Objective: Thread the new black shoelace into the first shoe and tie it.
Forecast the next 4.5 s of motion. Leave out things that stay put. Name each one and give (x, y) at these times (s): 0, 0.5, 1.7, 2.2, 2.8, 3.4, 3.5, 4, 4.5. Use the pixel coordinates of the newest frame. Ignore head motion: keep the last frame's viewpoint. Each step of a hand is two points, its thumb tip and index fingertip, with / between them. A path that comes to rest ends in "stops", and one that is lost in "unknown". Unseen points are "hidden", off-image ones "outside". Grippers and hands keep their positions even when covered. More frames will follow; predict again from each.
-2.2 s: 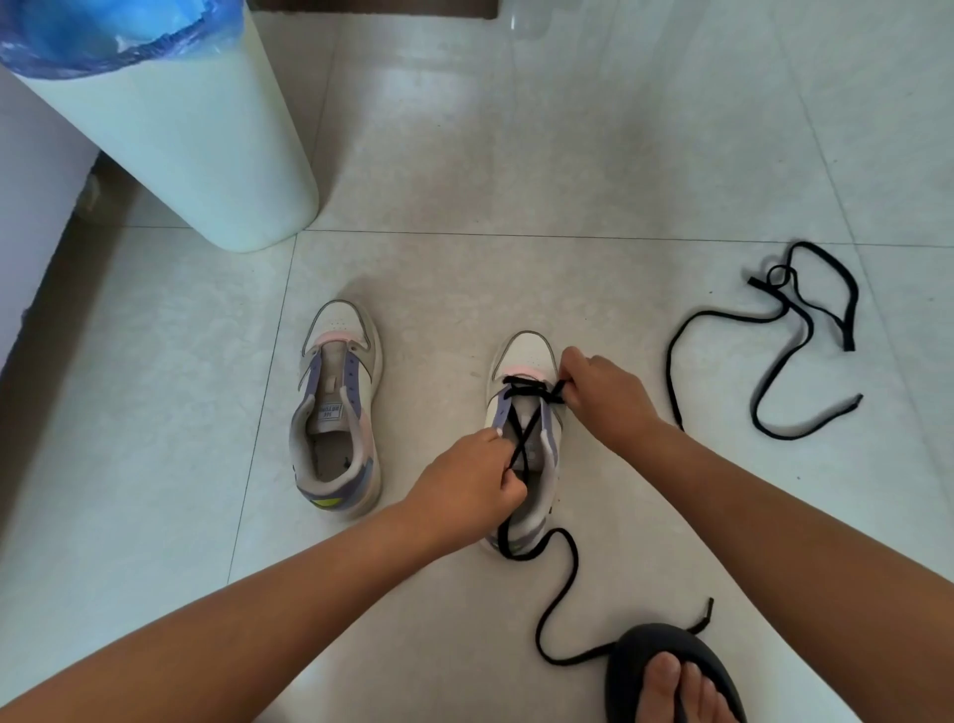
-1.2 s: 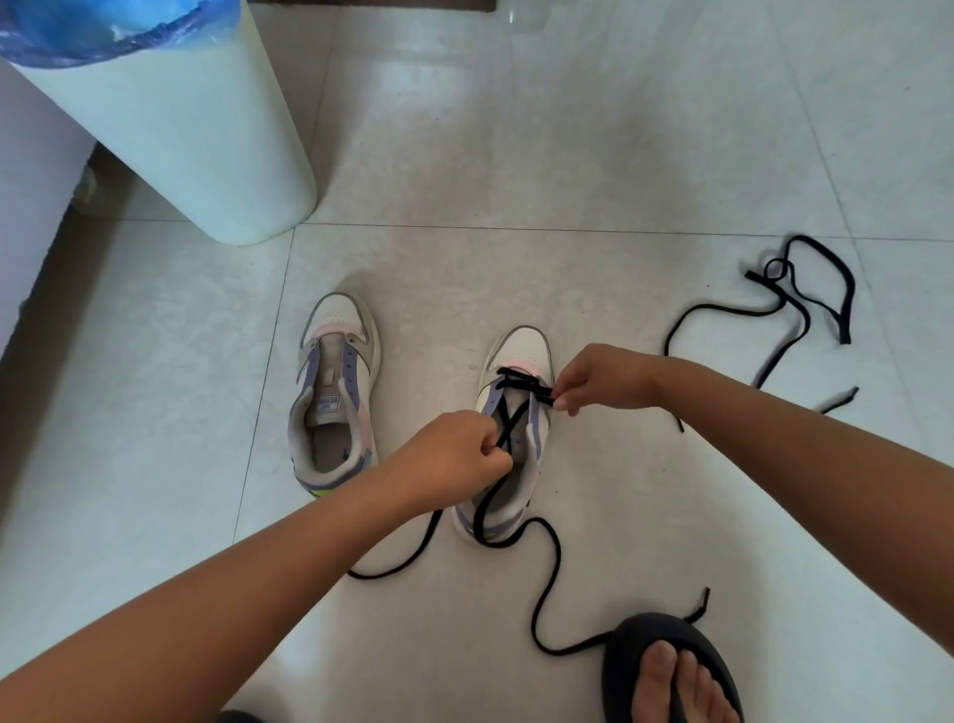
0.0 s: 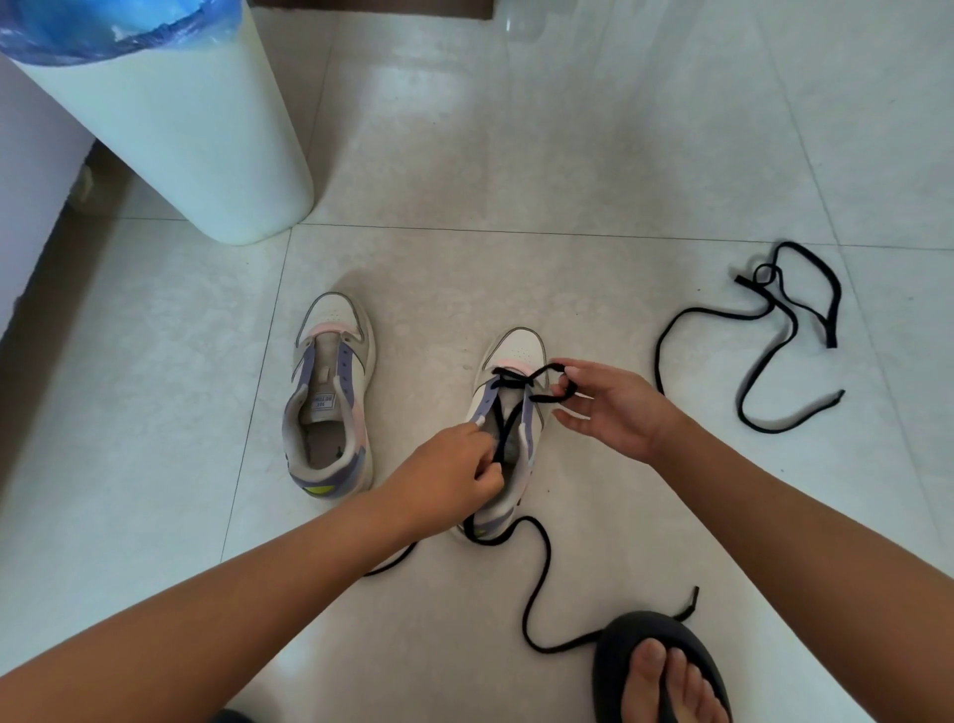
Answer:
black shoelace: (514, 414) (515, 415) (520, 423) (525, 439) (519, 449) (511, 414) (509, 415) (515, 405) (521, 399)
left hand: (498, 456)/(478, 468) (497, 457)/(479, 471) (496, 448)/(480, 471) (480, 575)/(464, 579) (447, 673)/(432, 668) (391, 430)/(370, 466) (381, 424)/(339, 456) (290, 509)/(272, 524) (522, 390)/(494, 414)
right hand: (566, 373)/(551, 364) (559, 398)/(548, 386) (505, 466)/(535, 461) (548, 436)/(562, 442) (544, 446)/(558, 451) (519, 472)/(542, 476) (529, 441)/(536, 463) (665, 425)/(685, 452) (529, 409)/(554, 419)

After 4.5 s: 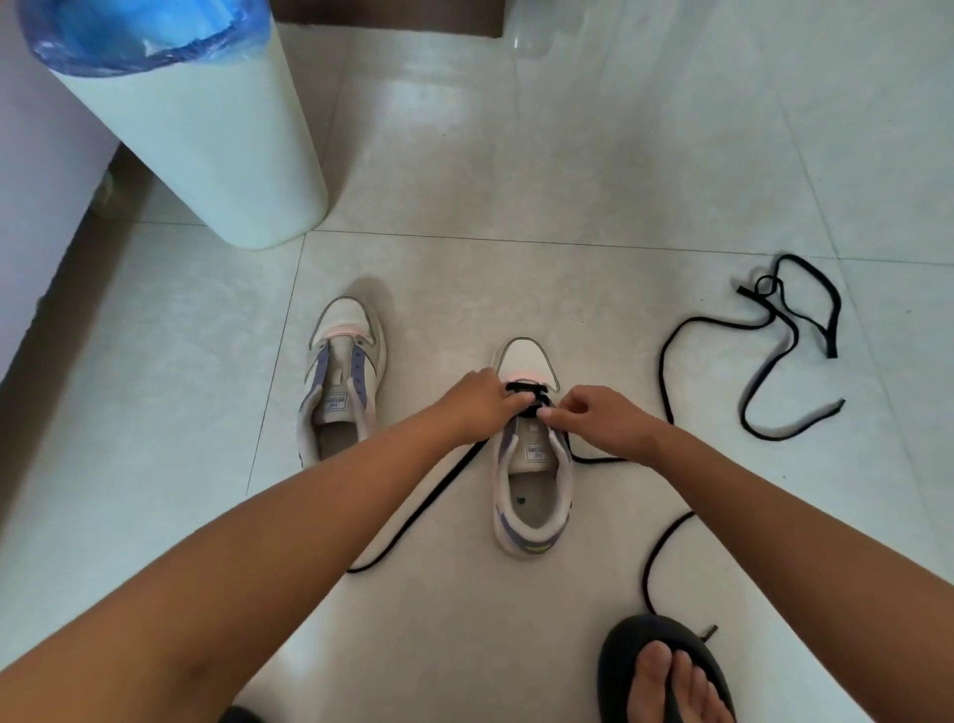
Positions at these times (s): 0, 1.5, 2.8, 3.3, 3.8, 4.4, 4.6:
white and purple sneaker: (529, 444) (533, 451) (535, 436) (533, 431) (544, 425) (536, 409) (530, 407)
black shoelace: (529, 402) (472, 390) (537, 381) (534, 380) (547, 390) (544, 409) (532, 374)
left hand: (531, 393)/(503, 417) (421, 460)/(422, 482) (511, 384)/(509, 399) (528, 439)/(505, 422) (509, 438)/(498, 448) (515, 388)/(485, 410) (497, 340)/(490, 364)
right hand: (537, 412)/(562, 423) (499, 352)/(490, 347) (529, 401)/(525, 403) (534, 411)/(531, 406) (685, 547)/(627, 523) (567, 417)/(574, 409) (545, 452)/(556, 425)

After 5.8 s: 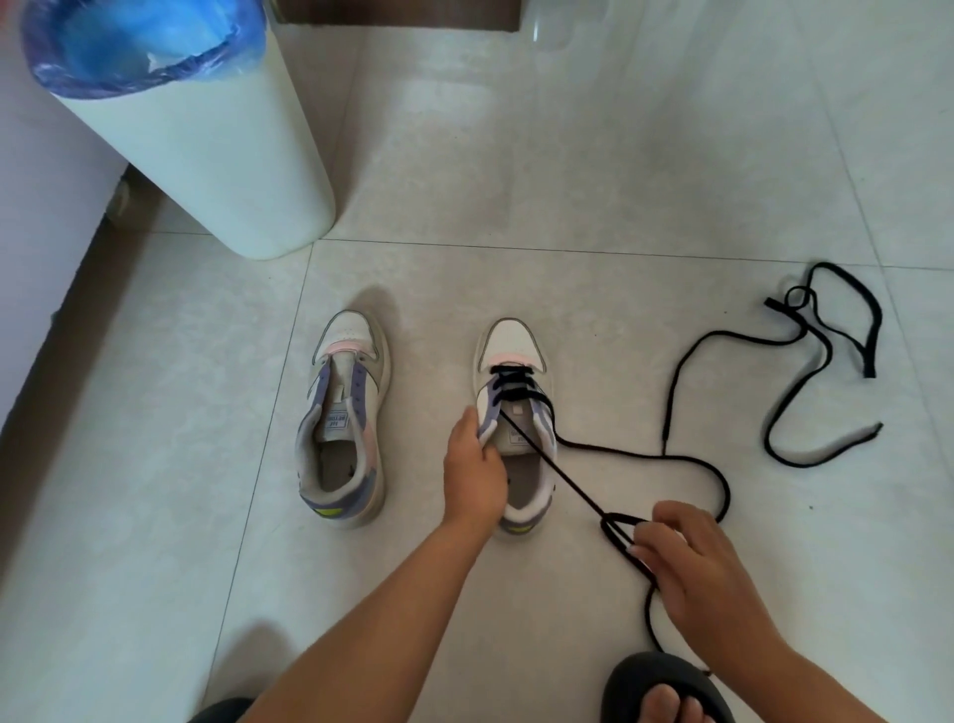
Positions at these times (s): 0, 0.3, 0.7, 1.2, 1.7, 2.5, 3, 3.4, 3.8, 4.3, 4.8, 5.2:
white and purple sneaker: (514, 425) (509, 424) (509, 424) (505, 423) (497, 431) (470, 424) (462, 420) (456, 417) (460, 416) (467, 416) (466, 416) (485, 416)
black shoelace: (549, 459) (536, 464) (513, 390) (509, 395) (504, 398) (497, 382) (511, 381) (507, 380) (505, 391) (472, 376) (462, 372) (496, 374)
left hand: (479, 441)/(467, 400) (480, 438)/(465, 397) (489, 435)/(481, 396) (478, 431)/(469, 398) (467, 434)/(458, 394) (442, 423)/(425, 396) (431, 423)/(415, 399) (422, 419)/(405, 395) (441, 396)/(434, 395) (462, 392)/(463, 385) (462, 386)/(463, 387) (478, 383)/(483, 387)
right hand: (635, 528)/(637, 531) (588, 548)/(597, 560) (528, 388)/(531, 388) (525, 383)/(542, 401) (544, 405)/(557, 421) (803, 359)/(793, 351) (934, 412)/(921, 406) outside (658, 412)/(649, 410) (488, 379)/(500, 359) (467, 379)/(481, 365) (487, 407)/(512, 390)

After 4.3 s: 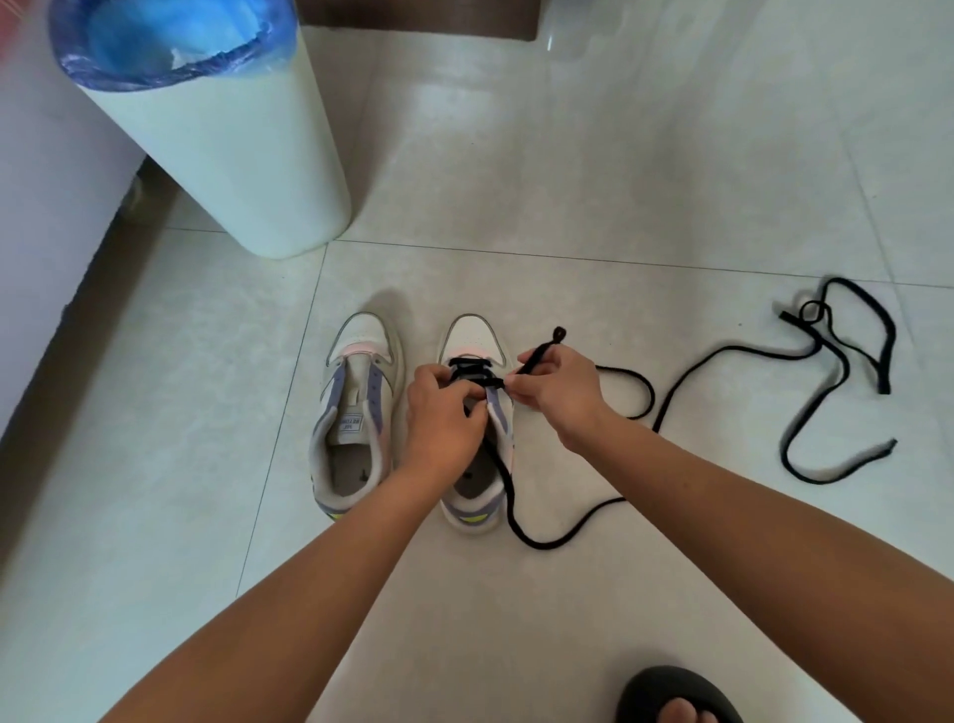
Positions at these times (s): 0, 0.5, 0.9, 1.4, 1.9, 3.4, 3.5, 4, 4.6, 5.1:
white and purple sneaker: (483, 422) (482, 422) (503, 422) (520, 418) (549, 419) (560, 424) (560, 424) (560, 424) (567, 426) (569, 428)
black shoelace: (489, 382) (479, 378) (514, 381) (527, 386) (552, 421) (570, 429) (562, 432) (562, 428) (575, 405) (579, 402)
left hand: (478, 397)/(478, 390) (479, 392)/(478, 392) (495, 389)/(500, 393) (501, 380)/(506, 390) (393, 596)/(392, 604) (489, 594)/(477, 596) (482, 591)/(471, 594) (480, 579)/(461, 578) (560, 422)/(546, 406) (564, 422)/(545, 408)
right hand: (505, 385)/(518, 365) (485, 384)/(499, 370) (505, 413)/(530, 397) (544, 420)/(558, 427) (585, 414)/(598, 419) (608, 375)/(611, 376) (593, 383)/(599, 398) (595, 389)/(591, 388) (603, 385)/(609, 381) (606, 406)/(616, 402)

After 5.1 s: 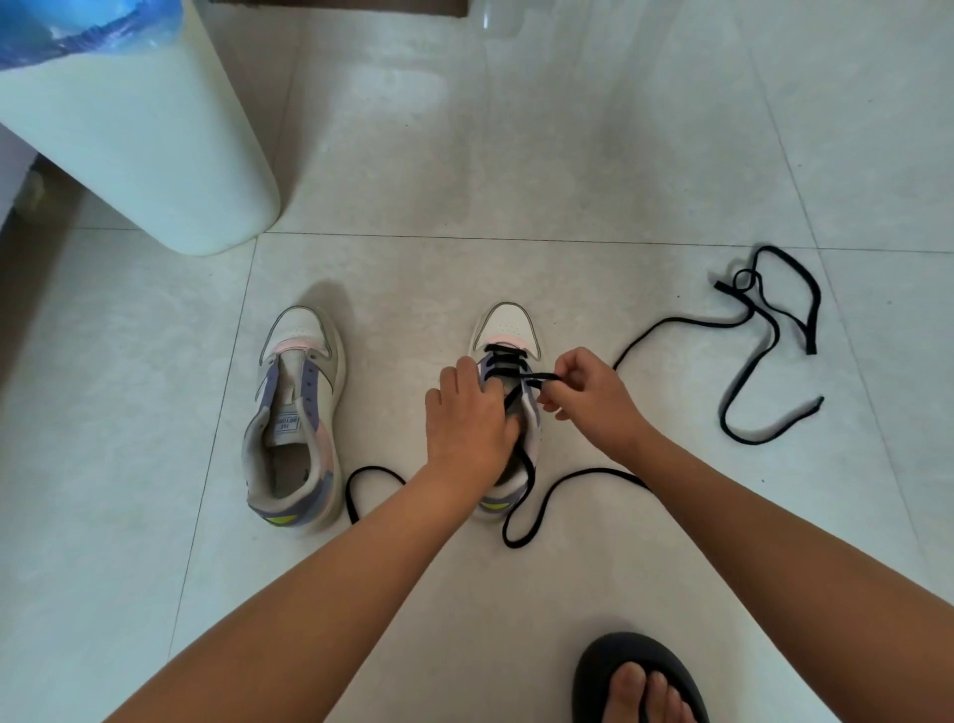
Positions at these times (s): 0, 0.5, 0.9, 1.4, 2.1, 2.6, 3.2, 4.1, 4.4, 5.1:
white and purple sneaker: (511, 410) (511, 410) (497, 425) (490, 412) (482, 436) (482, 436) (482, 436) (482, 436) (502, 418) (503, 382)
black shoelace: (522, 383) (517, 374) (504, 379) (499, 424) (488, 395) (495, 395) (513, 455) (601, 456) (578, 475) (565, 456)
left hand: (507, 405)/(489, 392) (493, 386)/(498, 405) (486, 389)/(493, 411) (482, 454)/(487, 477) (506, 456)/(508, 491) (391, 395)/(380, 429) (484, 381)/(469, 417) (530, 398)/(541, 410) (535, 424)/(539, 423) (524, 398)/(517, 389)
right hand: (548, 386)/(557, 381) (542, 370)/(553, 371) (501, 422)/(523, 413) (517, 403)/(529, 411) (489, 472)/(485, 456) (603, 351)/(594, 392) (450, 333)/(447, 387) (560, 375)/(553, 405) (519, 373)/(510, 369) (532, 380)/(535, 383)

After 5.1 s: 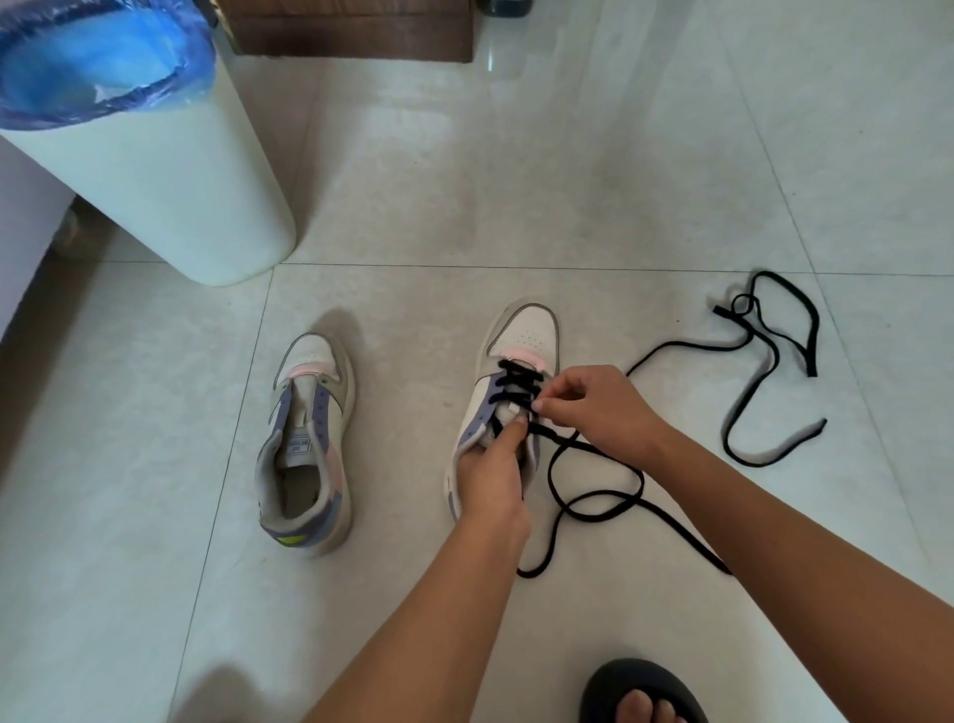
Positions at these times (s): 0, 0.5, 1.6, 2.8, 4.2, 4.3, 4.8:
white and purple sneaker: (504, 405) (508, 396) (532, 372) (539, 371) (432, 534) (457, 539) (440, 555)
black shoelace: (566, 477) (562, 452) (574, 437) (573, 431) (473, 449) (468, 477) (468, 476)
left hand: (527, 420)/(520, 411) (533, 416)/(528, 405) (521, 375)/(529, 370) (535, 382)/(553, 385) (446, 409)/(416, 444) (464, 403)/(439, 443) (472, 403)/(445, 440)
right hand: (534, 403)/(536, 406) (543, 399)/(546, 407) (559, 375)/(559, 384) (548, 380)/(561, 345) (653, 349)/(659, 343) (552, 398)/(549, 397) (499, 418)/(523, 448)

